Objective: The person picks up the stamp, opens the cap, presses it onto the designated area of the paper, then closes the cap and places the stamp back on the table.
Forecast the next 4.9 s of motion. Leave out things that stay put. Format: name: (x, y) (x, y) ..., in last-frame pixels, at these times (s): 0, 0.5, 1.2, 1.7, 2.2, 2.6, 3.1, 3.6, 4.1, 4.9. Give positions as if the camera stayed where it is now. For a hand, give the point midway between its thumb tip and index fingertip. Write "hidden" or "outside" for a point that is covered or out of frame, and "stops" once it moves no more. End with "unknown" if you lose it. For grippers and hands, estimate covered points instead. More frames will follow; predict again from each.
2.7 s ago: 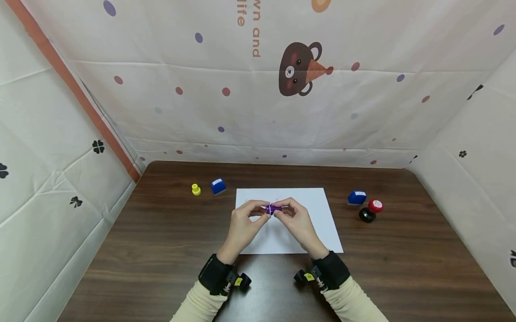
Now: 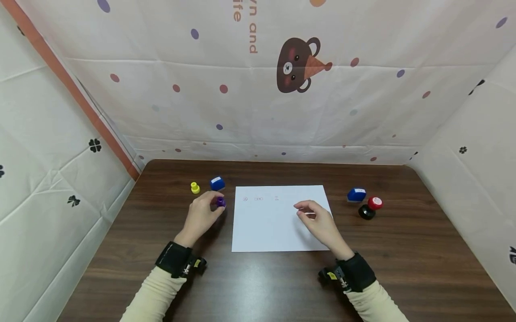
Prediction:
small purple stamp: (221, 202) (206, 198) stops
red-handled black stamp: (371, 207) (371, 207) (371, 207) (371, 207) (371, 207) (371, 207) (371, 207) (368, 208) (366, 206) (328, 199)
left hand: (223, 203) (208, 199) (206, 199) (205, 197) (204, 198) (210, 205) (220, 210) (227, 210) (229, 212) (248, 210)
right hand: (298, 212) (307, 214) (310, 215) (317, 215) (341, 211) (362, 205) (375, 204) (374, 204) (373, 202) (337, 197)

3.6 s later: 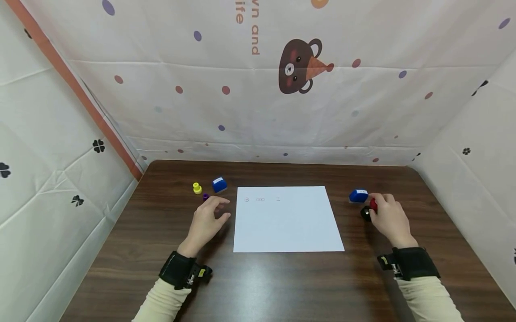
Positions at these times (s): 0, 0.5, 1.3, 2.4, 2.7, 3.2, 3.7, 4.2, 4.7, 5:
red-handled black stamp: (370, 208) (368, 207) (330, 199) (289, 207) (286, 207) (285, 210) (288, 210) (316, 200) (313, 196) (309, 193)
black round stamp cap: hidden hidden (316, 199) (276, 207) (272, 208) (271, 211) (266, 211) (237, 205) stops
left hand: (229, 211) (231, 212) (250, 211) (278, 209) (277, 210) (276, 213) (266, 211) (240, 207) stops
right hand: (376, 205) (375, 203) (339, 198) (295, 207) (292, 208) (291, 210) (298, 209) (323, 200) (319, 194) (315, 192)

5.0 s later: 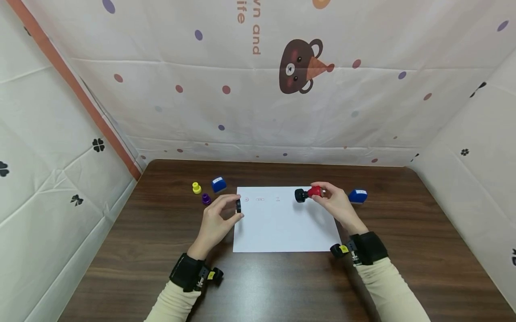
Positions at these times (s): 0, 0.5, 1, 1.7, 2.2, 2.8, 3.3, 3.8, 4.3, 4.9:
red-handled black stamp: (309, 193) (302, 193) (298, 192) (294, 193) stops
black round stamp cap: (239, 206) (241, 207) (243, 207) (244, 208) (245, 208) (248, 209) stops
left hand: (242, 208) (245, 209) (246, 209) (248, 210) (248, 210) stops
right hand: (315, 192) (304, 191) (298, 189) (293, 190) stops

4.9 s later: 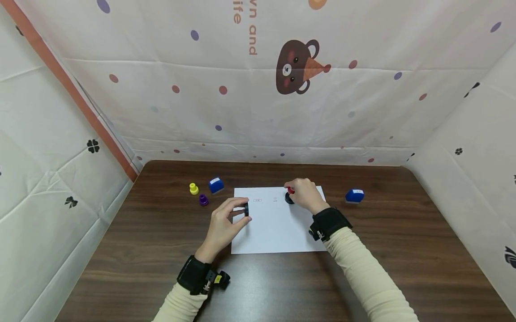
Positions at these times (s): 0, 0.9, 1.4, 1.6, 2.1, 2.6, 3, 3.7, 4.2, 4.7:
red-handled black stamp: (290, 194) (290, 193) (290, 193) (292, 192) (299, 185) (295, 196) (283, 207) (279, 210) (276, 211) (274, 210)
black round stamp cap: (247, 210) (245, 208) (244, 208) (242, 207) (244, 207) (256, 210) (262, 211) (264, 212) (262, 213) (259, 211)
left hand: (250, 211) (248, 210) (247, 210) (246, 209) (249, 209) (260, 211) (266, 212) stops
right hand: (289, 191) (290, 190) (291, 190) (293, 188) (303, 183) (302, 194) (289, 205) (285, 208) (282, 208) (279, 208)

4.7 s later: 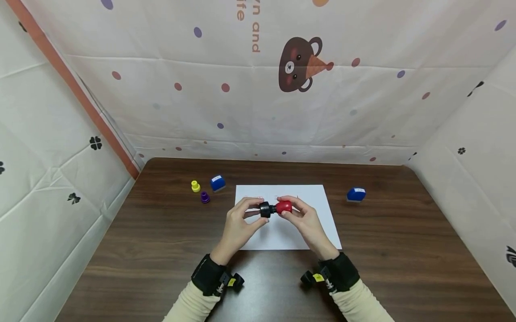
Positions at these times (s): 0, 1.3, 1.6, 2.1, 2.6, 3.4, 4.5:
red-handled black stamp: (276, 208) (272, 213) (271, 214) (265, 212) (237, 209) (195, 205) (189, 201)
left hand: (268, 212) (275, 214) (274, 214) (267, 212) (238, 207) (193, 203) (185, 199)
right hand: (281, 206) (270, 210) (269, 210) (272, 208) (289, 210) (308, 214) (313, 215)

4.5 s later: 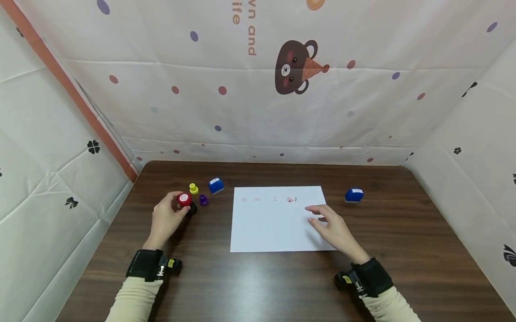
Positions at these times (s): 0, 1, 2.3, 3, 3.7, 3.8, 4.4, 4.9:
blue rectangular stamp: (354, 195) (354, 195) (351, 194) (351, 195) (340, 193) (336, 193) (309, 200) (291, 208)
left hand: (184, 202) (180, 201) (217, 208) (227, 209) (239, 210) (242, 211) (260, 209) (272, 209)
right hand: (311, 216) (335, 204) (353, 193) (354, 194) (343, 190) (339, 190) (313, 196) (295, 202)

